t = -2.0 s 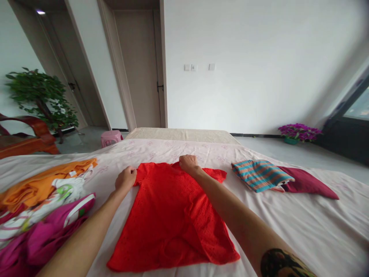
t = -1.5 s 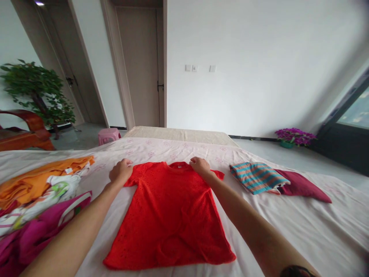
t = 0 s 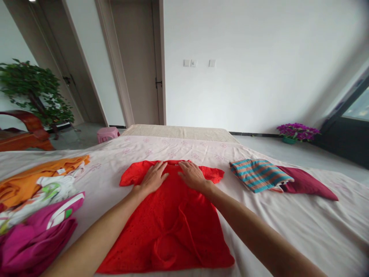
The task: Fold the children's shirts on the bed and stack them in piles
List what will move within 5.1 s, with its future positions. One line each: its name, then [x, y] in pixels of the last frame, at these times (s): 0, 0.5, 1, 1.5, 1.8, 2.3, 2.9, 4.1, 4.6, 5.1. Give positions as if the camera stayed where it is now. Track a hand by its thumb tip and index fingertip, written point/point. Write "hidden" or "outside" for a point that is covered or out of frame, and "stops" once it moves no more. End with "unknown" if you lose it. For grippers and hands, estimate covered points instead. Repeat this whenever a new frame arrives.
left hand: [166, 172]/[166, 163] [129, 168]/[126, 171] [131, 164]/[130, 164] [131, 159]/[134, 154] [130, 165]/[132, 157] [142, 178]/[143, 168] [225, 236]/[216, 207] [223, 237]/[217, 209] [225, 239]/[219, 212] [237, 268]/[236, 234]
right hand: [181, 172]/[180, 163] [218, 166]/[218, 166] [216, 166]/[217, 166] [218, 165]/[221, 164] [216, 169]/[216, 162] [224, 172]/[221, 173] unknown

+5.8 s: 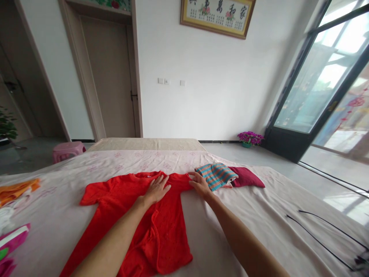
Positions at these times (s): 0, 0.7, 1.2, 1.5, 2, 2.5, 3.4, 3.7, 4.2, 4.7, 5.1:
red T-shirt: [144, 223] [135, 220] [139, 221] [135, 222] [130, 226] [126, 226] [133, 228] [136, 225] stops
left hand: [170, 186]/[168, 177] [171, 191]/[170, 180] [141, 196]/[142, 185] [123, 218]/[125, 200] [105, 263]/[116, 234] [98, 266]/[104, 262] [64, 266]/[77, 255] [103, 206]/[109, 198] [105, 205]/[106, 193] [104, 199]/[105, 188] [82, 194]/[81, 195]
right hand: [189, 183]/[187, 175] [188, 178]/[186, 179] [160, 191]/[162, 180] [156, 198]/[159, 184] [152, 218]/[154, 212] [139, 275]/[121, 262] [179, 251]/[169, 252] [154, 180]/[147, 180] [139, 176]/[134, 175] [135, 184]/[138, 174] [127, 190]/[129, 181]

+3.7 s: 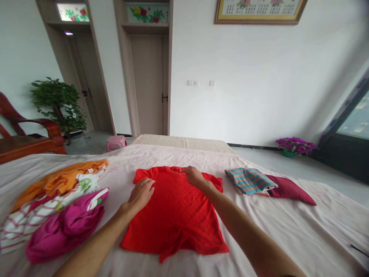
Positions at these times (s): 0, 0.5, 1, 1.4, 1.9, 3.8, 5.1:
red T-shirt: [175, 208] [169, 208] [170, 207] [171, 207] [172, 207] [169, 207] [184, 210]
left hand: [152, 187]/[155, 182] [152, 187]/[151, 178] [150, 182]/[150, 174] [136, 175]/[134, 176] [143, 167]/[141, 160] [137, 217]/[138, 217] [170, 171]/[168, 166]
right hand: [189, 174]/[182, 174] [175, 169]/[170, 168] [172, 175]/[173, 168] [167, 179]/[167, 172] [166, 185]/[165, 177] unknown

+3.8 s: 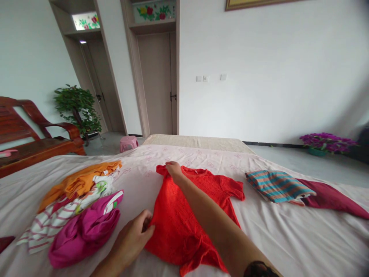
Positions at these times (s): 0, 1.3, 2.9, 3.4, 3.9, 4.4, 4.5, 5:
red T-shirt: [186, 215] [201, 219] [210, 221] [205, 222] [197, 221] [197, 223] [197, 222] [196, 220]
left hand: [153, 226]/[153, 226] [184, 174]/[181, 169] [218, 188]/[215, 184] [205, 179]/[207, 179] [205, 181]/[206, 177] [203, 196]/[210, 193] [201, 194]/[208, 191] [209, 208]/[205, 205]

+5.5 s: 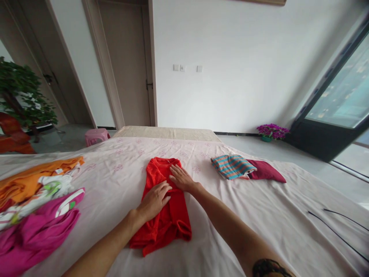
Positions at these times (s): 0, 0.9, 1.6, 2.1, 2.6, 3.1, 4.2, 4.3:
red T-shirt: [164, 204] [160, 205] [163, 181] [162, 181] [159, 185] [160, 184] [163, 188] [163, 189]
left hand: [168, 197]/[173, 189] [139, 219]/[146, 220] [152, 178]/[151, 183] [146, 196]/[150, 184] [141, 193]/[147, 190] [146, 172]/[147, 166] [150, 181]/[147, 178] [150, 181]/[148, 177]
right hand: [171, 178]/[169, 169] [185, 216]/[175, 216] [182, 178]/[180, 179] [183, 190]/[180, 180] [179, 195]/[172, 190] [176, 170]/[174, 163] [159, 183]/[156, 170] [160, 186]/[156, 175]

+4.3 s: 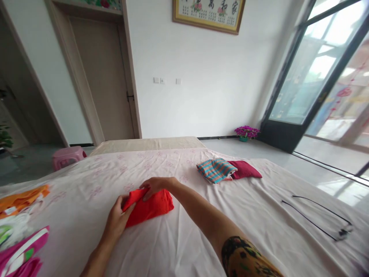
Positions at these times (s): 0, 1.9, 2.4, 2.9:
red T-shirt: [148, 206] hidden [216, 170] [216, 170]
magenta printed T-shirt: [20, 255] [20, 255] outside [84, 213]
left hand: [134, 200]/[131, 196] [128, 205]/[132, 202] [29, 251]/[27, 234] [63, 193]/[68, 200]

